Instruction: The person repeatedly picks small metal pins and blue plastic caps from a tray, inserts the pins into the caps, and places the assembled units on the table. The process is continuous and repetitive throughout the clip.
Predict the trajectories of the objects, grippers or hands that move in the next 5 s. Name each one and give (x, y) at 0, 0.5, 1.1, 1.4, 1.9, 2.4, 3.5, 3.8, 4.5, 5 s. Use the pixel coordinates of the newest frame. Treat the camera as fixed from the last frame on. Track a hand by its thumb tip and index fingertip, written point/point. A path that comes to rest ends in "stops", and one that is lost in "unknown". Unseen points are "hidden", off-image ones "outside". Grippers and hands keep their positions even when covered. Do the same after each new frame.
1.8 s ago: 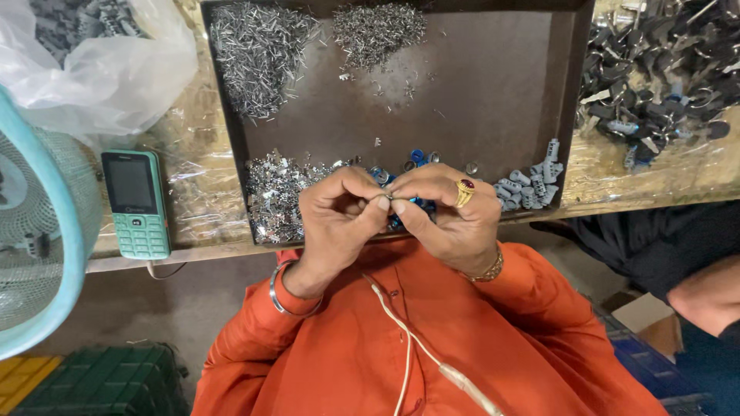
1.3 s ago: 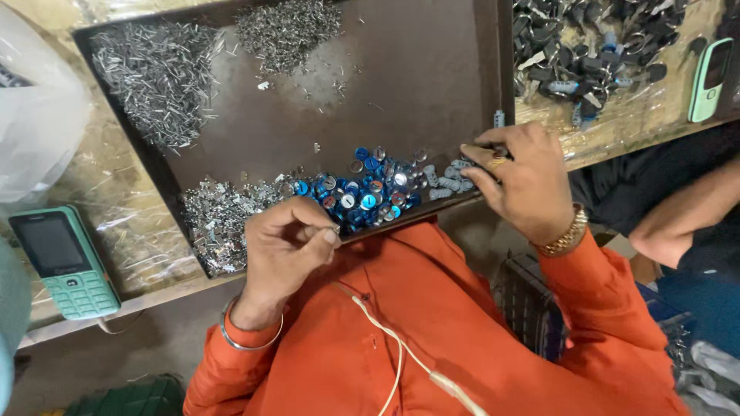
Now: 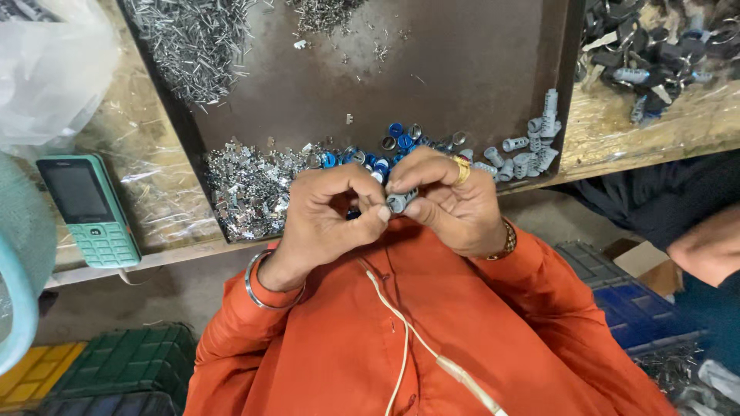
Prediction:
grey lock cylinder: (400, 201) (397, 214) (393, 219) (390, 223) (369, 231) (359, 200) (436, 224) (408, 227) (424, 214) (422, 206)
blue metal cap: hidden hidden hidden hidden hidden hidden hidden (413, 229) (437, 217) (439, 207)
bunch of black-headed keys: hidden hidden hidden hidden hidden hidden hidden hidden outside (516, 220)
left hand: (384, 210)/(374, 210) (382, 222)/(370, 224) (377, 223)/(369, 226) (373, 221)/(364, 222) (372, 236)/(365, 225) (366, 210)/(365, 192) (425, 233)/(438, 221) (423, 234)/(426, 217) (436, 226)/(434, 201) (443, 219)/(446, 190)
right hand: (412, 206)/(407, 190) (405, 220)/(393, 207) (398, 225)/(389, 212) (395, 231)/(388, 216) (383, 234)/(374, 228) (421, 157)/(422, 143) (666, 132)/(691, 114) (586, 147)/(607, 129) outside (498, 219)/(512, 203)

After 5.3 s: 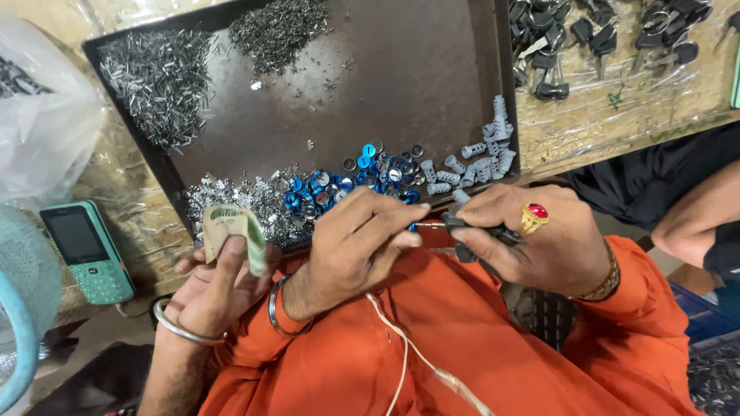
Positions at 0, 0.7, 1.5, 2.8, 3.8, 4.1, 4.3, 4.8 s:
bunch of black-headed keys: (476, 235) (657, 56) hidden hidden hidden hidden hidden hidden
left hand: (261, 223)/(277, 207) (118, 232)/(159, 219) (252, 263)/(247, 270) (262, 236)/(243, 238) (260, 222)/(247, 214) (272, 222)/(253, 214) (272, 213)/(256, 204) (281, 208)/(269, 195)
right hand: (457, 240)/(469, 223) (654, 59)/(659, 50) (283, 83)/(292, 82) (268, 76)/(265, 73) (263, 55)/(251, 50) (262, 44)/(246, 38) (260, 48)/(255, 42) (301, 91)/(305, 82)

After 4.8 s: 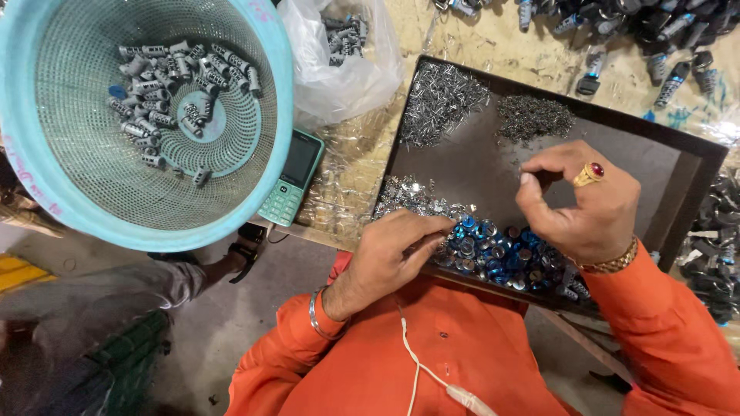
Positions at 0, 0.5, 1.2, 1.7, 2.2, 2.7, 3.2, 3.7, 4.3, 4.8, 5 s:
small metal lock shutter: hidden (440, 239) (434, 243) (431, 245) (460, 262) (460, 264) (439, 260) (441, 249) (462, 257) (463, 268) (462, 282)
left hand: (441, 240)/(445, 226) (434, 239)/(433, 233) (425, 241)/(424, 241) (424, 239)/(430, 232) (454, 259)/(456, 265) (447, 265)/(452, 264) (434, 258)/(436, 255) (435, 246)/(436, 244) (455, 256)/(455, 255) (456, 265)/(452, 266) (454, 279)/(451, 280)
right hand: (531, 173)/(539, 170) (463, 247)/(456, 232) (442, 256)/(448, 250) (484, 239)/(485, 229) (475, 267)/(477, 263) (472, 266)/(469, 258) (451, 138)/(456, 137) (467, 238)/(466, 231) (476, 265)/(486, 259) (476, 278)/(481, 272) (477, 285)/(483, 274)

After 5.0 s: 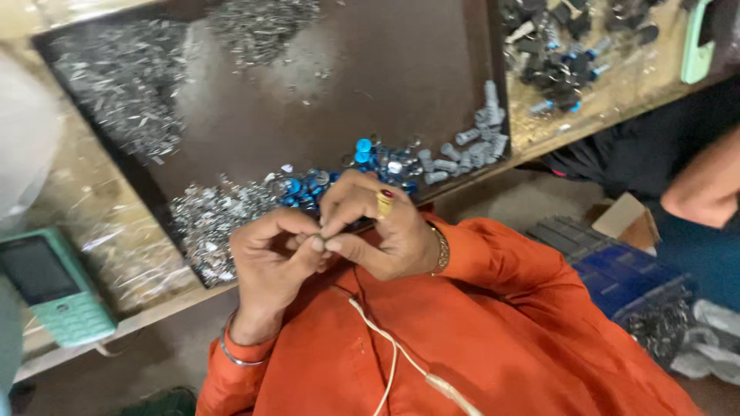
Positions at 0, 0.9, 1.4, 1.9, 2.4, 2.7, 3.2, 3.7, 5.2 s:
grey lock cylinder: hidden (356, 223) (361, 227) (363, 230) (356, 231) (344, 220) (296, 222) (346, 201) (380, 219)
blue metal cap: hidden hidden hidden hidden hidden hidden hidden (373, 197) (390, 222)
small metal lock shutter: (320, 238) (348, 228) (349, 229) hidden hidden hidden hidden hidden hidden
left hand: (321, 233)/(319, 235) (339, 233)/(334, 233) (349, 233)/(339, 235) (355, 238)/(343, 241) (345, 236)/(340, 240) (338, 217)/(328, 219) (304, 228)/(294, 213) (345, 206)/(342, 188) (390, 227)/(388, 206)
right hand: (326, 239)/(324, 224) (366, 216)/(363, 199) (375, 228)/(369, 214) (372, 231)/(370, 223) (369, 234)/(366, 226) (356, 225)/(354, 217) (351, 184)/(328, 176) (387, 193)/(378, 177) (694, 98)/(675, 74)

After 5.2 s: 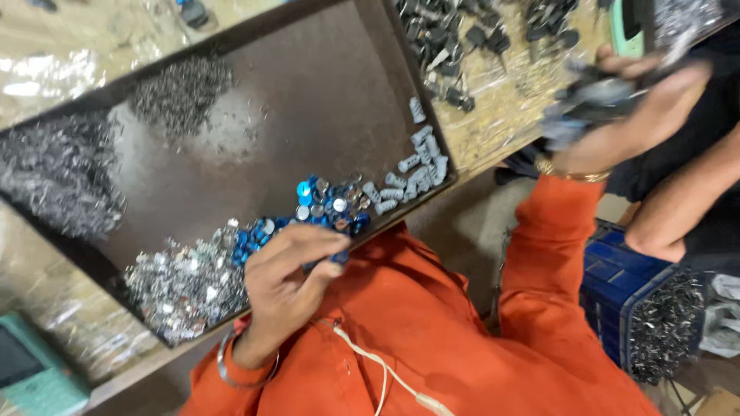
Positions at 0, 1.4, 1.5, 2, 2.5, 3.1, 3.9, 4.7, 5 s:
small metal lock shutter: hidden hidden hidden hidden hidden (251, 261) (262, 257) (236, 266) (248, 267)
left hand: (341, 262)/(336, 242) (175, 294)/(164, 279) (194, 282)/(170, 270) (223, 260)/(210, 257) (215, 261)/(201, 255) (243, 262)/(249, 256) (255, 262)/(257, 259) (232, 265)/(228, 265) (250, 265)/(250, 264)
right hand: (601, 100)/(583, 79) (231, 234)/(222, 213) (224, 249)/(211, 238) (296, 134)/(290, 124) (253, 187)/(248, 181) (266, 252)/(263, 246) (185, 215)/(153, 199) (232, 254)/(217, 250) (251, 268)/(247, 258)

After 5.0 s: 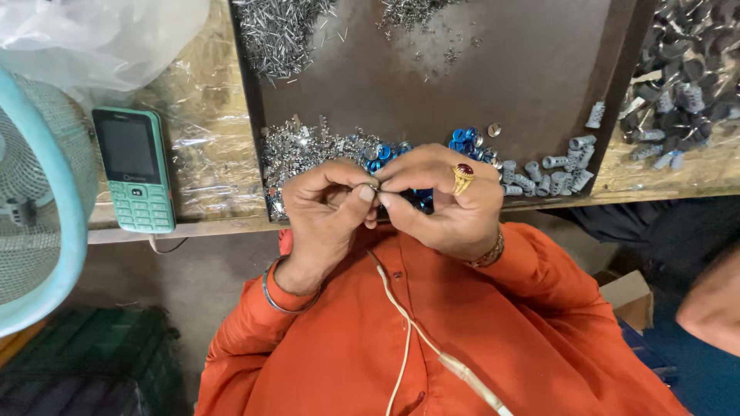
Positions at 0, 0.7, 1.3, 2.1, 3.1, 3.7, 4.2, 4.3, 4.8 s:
grey lock cylinder: hidden hidden (447, 176) (427, 216) (430, 174) (421, 184) (433, 183) (436, 183) (458, 172)
small metal lock shutter: (376, 188) (385, 221) (410, 209) (409, 218) hidden hidden hidden (411, 179) (410, 182)
left hand: (370, 186)/(369, 186) (384, 218)/(377, 218) (410, 210)/(402, 209) (408, 223)/(400, 222) (422, 193)/(418, 174) (413, 195)/(404, 180) (399, 186)/(394, 177) (399, 184)/(402, 164) (398, 185)/(407, 168)
right hand: (386, 190)/(392, 179) (505, 148)/(532, 96) (446, 191)/(453, 176) (439, 221)/(421, 208) (429, 174)/(436, 183) (423, 182)/(431, 176) (430, 186)/(438, 176) (433, 186)/(443, 174) (457, 180)/(468, 157)

